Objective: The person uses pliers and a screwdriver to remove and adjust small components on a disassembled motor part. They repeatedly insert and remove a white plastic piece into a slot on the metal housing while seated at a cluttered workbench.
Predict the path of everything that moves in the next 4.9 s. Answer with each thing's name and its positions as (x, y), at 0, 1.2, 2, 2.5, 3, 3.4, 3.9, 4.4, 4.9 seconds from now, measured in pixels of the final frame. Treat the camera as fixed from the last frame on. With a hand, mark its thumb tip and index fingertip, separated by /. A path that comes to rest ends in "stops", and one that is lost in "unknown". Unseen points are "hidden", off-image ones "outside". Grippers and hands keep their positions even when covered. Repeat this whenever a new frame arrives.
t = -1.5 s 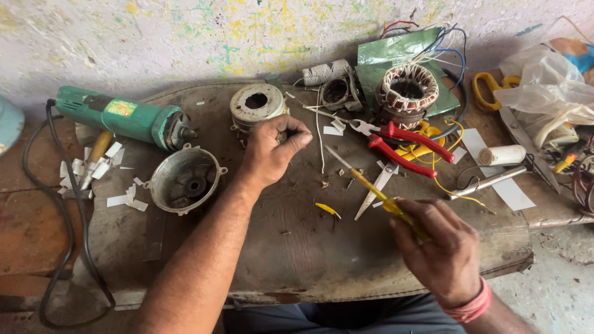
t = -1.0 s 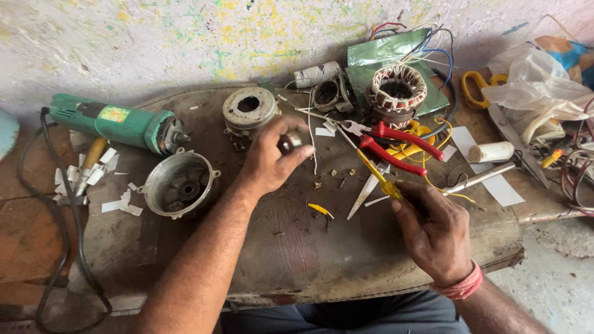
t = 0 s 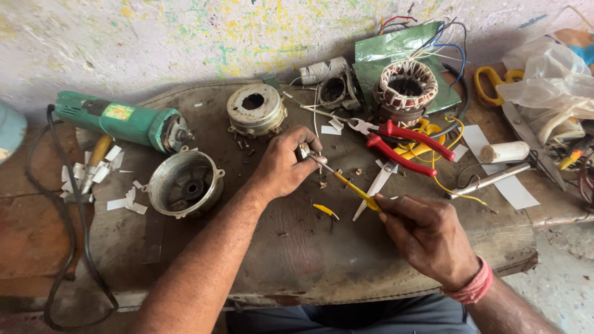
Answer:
yellow-handled screwdriver: (366, 197) (364, 195) (362, 197) (360, 203) (366, 201) (392, 180) (376, 171) (358, 161) (358, 161)
small round metal motor part: (302, 152) (304, 153) (304, 153) (304, 153) (306, 153) (301, 150) (304, 152) (305, 151) (322, 141)
left hand: (323, 160)/(314, 151) (324, 164)/(321, 123) (325, 158)/(323, 119) (325, 158)/(321, 114) (324, 160)/(321, 113) (321, 160)/(308, 103) (320, 173)/(309, 98) (325, 167)/(309, 96) (320, 162)/(328, 102)
right hand: (386, 218)/(378, 200) (381, 218)/(375, 201) (378, 216)/(371, 201) (373, 217)/(368, 204) (377, 212)/(373, 201) (398, 191)/(397, 178) (314, 166)/(307, 148) (315, 161)/(316, 147) (325, 148)/(310, 128)

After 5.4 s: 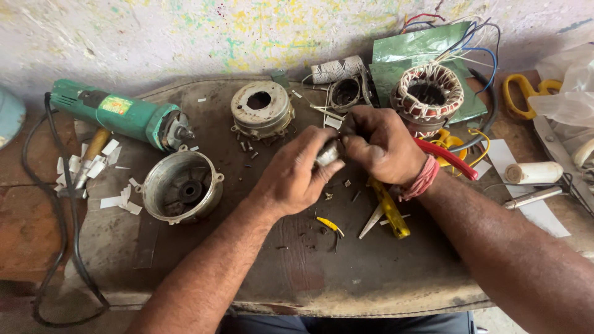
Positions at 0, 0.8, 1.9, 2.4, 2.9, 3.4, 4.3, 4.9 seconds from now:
yellow-handled screwdriver: (379, 189) (379, 189) (399, 165) (424, 183) (412, 195) (400, 196) (402, 200) (405, 207)
small round metal motor part: (327, 153) (310, 141) (322, 159) stops
left hand: (341, 165)/(333, 134) (324, 150)/(320, 124) (329, 176)/(336, 145) stops
right hand: (349, 146)/(347, 144) (346, 144)/(356, 133) (383, 136)/(364, 123) (356, 173)/(356, 156) (348, 168)/(346, 154) (344, 170)/(348, 158) (342, 177)/(345, 167) (345, 177)/(351, 169)

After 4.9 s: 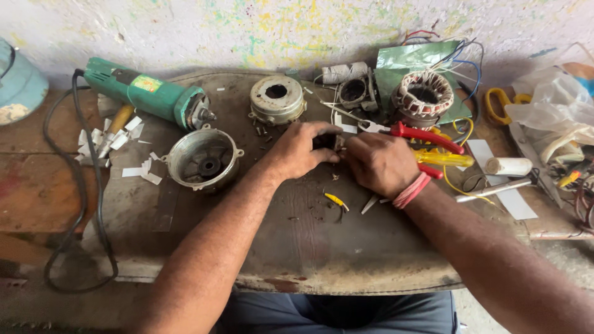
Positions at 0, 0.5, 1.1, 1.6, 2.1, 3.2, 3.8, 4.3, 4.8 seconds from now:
yellow-handled screwdriver: (410, 154) (406, 151) (407, 155) (407, 157) (408, 154) (407, 153) (411, 150) (428, 149) (426, 152)
small round metal motor part: (329, 142) (327, 140) (329, 142) (329, 142) (330, 143) (329, 140) (325, 137) (331, 126) (332, 128)
left hand: (338, 159)/(340, 131) (337, 158)/(338, 131) (338, 158)/(338, 132) (338, 156)/(337, 129) (338, 157)/(339, 130) (337, 155)/(338, 128) (336, 154)/(334, 125) (339, 147)/(334, 107) (340, 145)/(337, 112)
right hand: (349, 157)/(355, 150) (347, 153)/(353, 144) (345, 154)/(350, 148) (347, 152)/(355, 148) (349, 158)/(354, 152) (349, 155)/(352, 148) (354, 145)/(360, 143) (372, 136)/(381, 139) (363, 149)/(357, 132)

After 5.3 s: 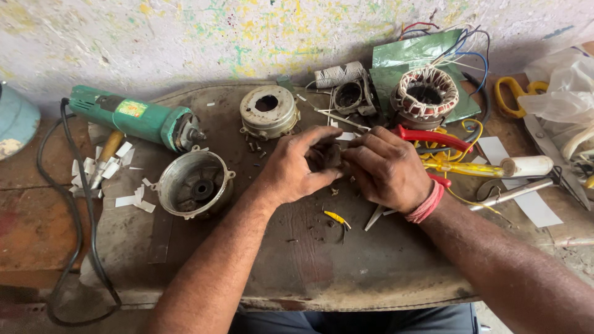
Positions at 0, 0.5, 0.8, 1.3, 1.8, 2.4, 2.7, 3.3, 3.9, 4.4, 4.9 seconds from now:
yellow-handled screwdriver: (425, 164) (428, 164) (434, 165) (433, 169) (430, 166) (440, 168) (434, 168) (442, 169) (439, 166) (417, 162) (414, 172)
small round metal motor part: (327, 157) (337, 157) (330, 156) (324, 141) (328, 146) (316, 136) (334, 154) (318, 143) (320, 143) (319, 152) (317, 150)
left hand: (338, 174)/(339, 131) (336, 174)/(343, 141) (324, 169)/(339, 139) (319, 150)/(330, 121) (332, 158)/(333, 130) (322, 153)/(319, 124) (338, 172)/(342, 143) (324, 162)/(328, 126) (330, 161)/(324, 128) (330, 167)/(325, 138) (327, 164)/(323, 137)
right hand: (353, 168)/(347, 155) (361, 157)/(372, 150) (368, 150)/(377, 143) (353, 163)/(359, 147) (351, 167)/(354, 155) (364, 174)/(377, 156) (355, 165)/(350, 146) (377, 157)/(372, 143) (388, 180)/(387, 161) (364, 153)/(359, 139) (510, 109)/(526, 100)

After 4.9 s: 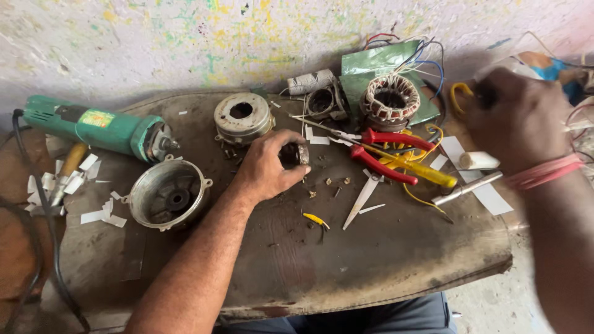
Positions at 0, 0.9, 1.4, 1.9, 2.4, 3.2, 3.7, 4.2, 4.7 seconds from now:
large yellow-handled scissors: (478, 116) (481, 126) (487, 131) (502, 144) (383, 167) (382, 158) (383, 160) (377, 163) (380, 157)
right hand: (461, 112)/(473, 104) (502, 169)/(518, 150) unknown

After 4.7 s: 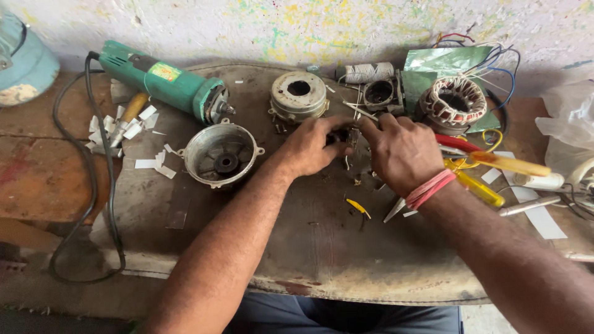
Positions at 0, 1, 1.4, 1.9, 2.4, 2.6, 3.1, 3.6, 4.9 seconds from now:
large yellow-handled scissors: (455, 152) (443, 161) (445, 158) (444, 160) (440, 159) (443, 159) (441, 162) (442, 162) (445, 155)
right hand: (377, 147)/(370, 125) (354, 153)/(368, 142) (360, 147)/(369, 138) (361, 150)/(368, 139) (361, 148)/(371, 137) (364, 145)/(374, 134) (358, 150)/(371, 137) (350, 154)/(366, 131) (353, 153)/(368, 135)

